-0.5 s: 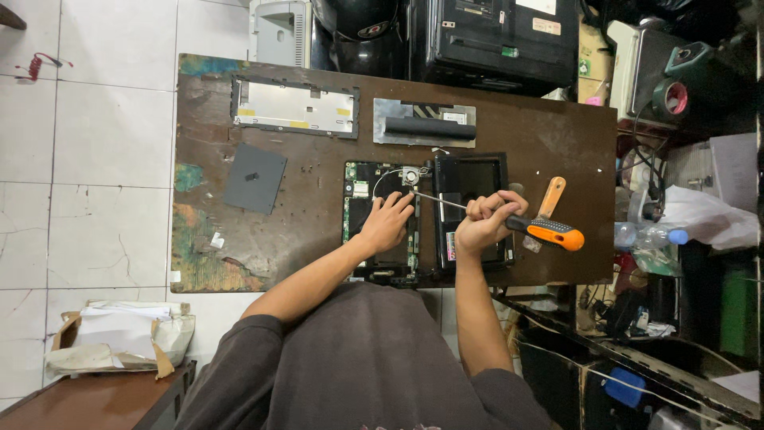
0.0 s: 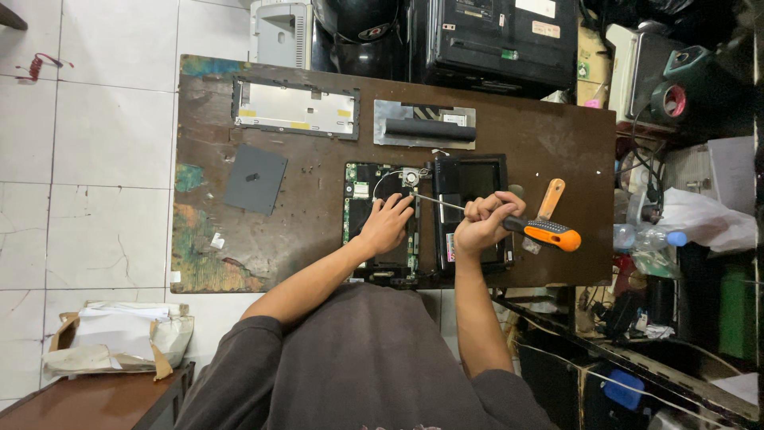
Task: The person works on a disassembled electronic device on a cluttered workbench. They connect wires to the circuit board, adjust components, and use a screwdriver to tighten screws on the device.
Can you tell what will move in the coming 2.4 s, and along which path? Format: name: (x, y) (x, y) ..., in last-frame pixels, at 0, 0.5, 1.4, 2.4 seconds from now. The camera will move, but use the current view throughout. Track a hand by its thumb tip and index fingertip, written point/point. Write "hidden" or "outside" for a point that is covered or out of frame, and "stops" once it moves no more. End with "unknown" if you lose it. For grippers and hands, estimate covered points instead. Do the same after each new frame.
orange and black screwdriver: (513, 222) (507, 214) (486, 182) (510, 175)
left hand: (401, 230)/(407, 217) (400, 230)/(407, 216) (412, 186)/(418, 171) (521, 197)/(521, 174)
right hand: (516, 209)/(504, 196) (512, 199)/(498, 186) (482, 166)/(464, 160) (532, 192)/(532, 161)

